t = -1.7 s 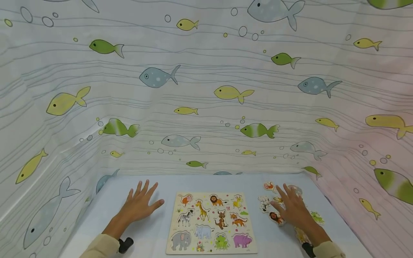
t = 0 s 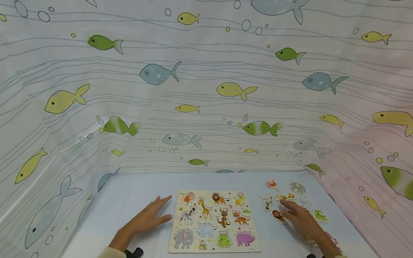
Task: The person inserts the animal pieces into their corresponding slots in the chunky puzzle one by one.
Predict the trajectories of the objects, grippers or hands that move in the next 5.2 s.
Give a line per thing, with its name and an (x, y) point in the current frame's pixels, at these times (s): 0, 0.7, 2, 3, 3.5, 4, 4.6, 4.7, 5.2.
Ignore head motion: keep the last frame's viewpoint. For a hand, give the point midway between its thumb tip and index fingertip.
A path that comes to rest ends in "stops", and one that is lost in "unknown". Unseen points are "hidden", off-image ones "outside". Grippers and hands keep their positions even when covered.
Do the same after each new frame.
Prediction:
lion puzzle piece: (278, 216) (278, 216) (278, 214) (279, 215) (279, 215) (275, 213) (273, 212) stops
left hand: (168, 208) (173, 213) stops

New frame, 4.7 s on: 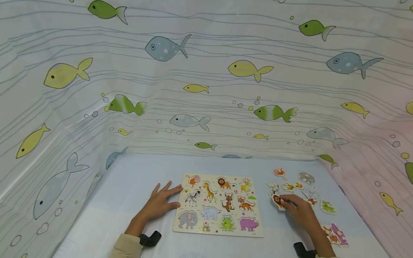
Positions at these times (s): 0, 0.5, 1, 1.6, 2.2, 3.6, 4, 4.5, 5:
lion puzzle piece: (278, 201) (276, 201) (268, 198) (257, 192) (245, 185) (224, 181) stops
right hand: (277, 201) (274, 200) (267, 197) (255, 192) (242, 185) (222, 181) (220, 181) stops

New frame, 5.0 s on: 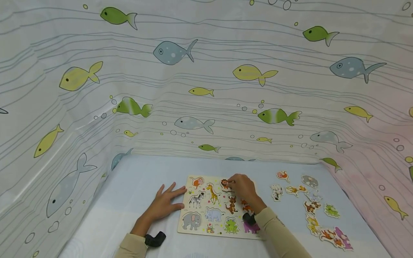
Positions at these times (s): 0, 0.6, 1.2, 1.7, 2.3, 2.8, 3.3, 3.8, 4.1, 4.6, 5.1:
right hand: (223, 185) (223, 187) (223, 186) (223, 187) (223, 186) (224, 179) (239, 180) (264, 182) (281, 185) (304, 190) (312, 196)

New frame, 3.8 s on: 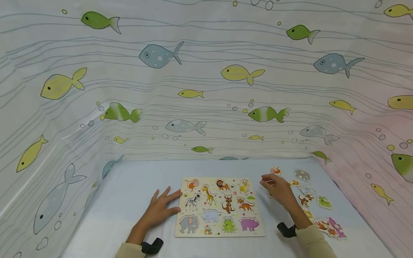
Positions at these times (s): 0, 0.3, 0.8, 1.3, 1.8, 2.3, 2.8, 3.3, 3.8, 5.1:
brown kangaroo puzzle piece: (305, 201) (305, 201) (305, 201) (305, 201) (305, 201) (305, 201) (303, 200) (303, 199) (301, 197) (258, 188)
right hand: (258, 180) (275, 182) (297, 184) (304, 190) (308, 195) (304, 198) (305, 200) (305, 199) (302, 196) (254, 187)

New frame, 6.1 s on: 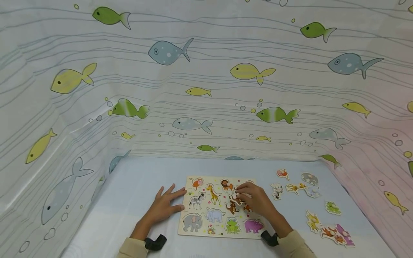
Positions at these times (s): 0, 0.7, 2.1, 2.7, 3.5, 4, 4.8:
right hand: (233, 196) (228, 200) (227, 205) (226, 205) (235, 195) (273, 186) (307, 181)

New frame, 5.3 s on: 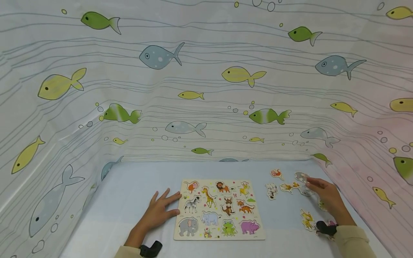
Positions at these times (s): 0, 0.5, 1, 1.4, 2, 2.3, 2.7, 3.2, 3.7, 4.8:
pale blue rhino puzzle piece: (305, 192) (305, 192) (305, 192) (303, 190) (303, 190) (303, 190) (300, 187) (290, 185) (275, 188) (247, 192)
right hand: (304, 182) (304, 186) (304, 189) (304, 188) (304, 188) (304, 189) (301, 187) (291, 185) (276, 187) (247, 194)

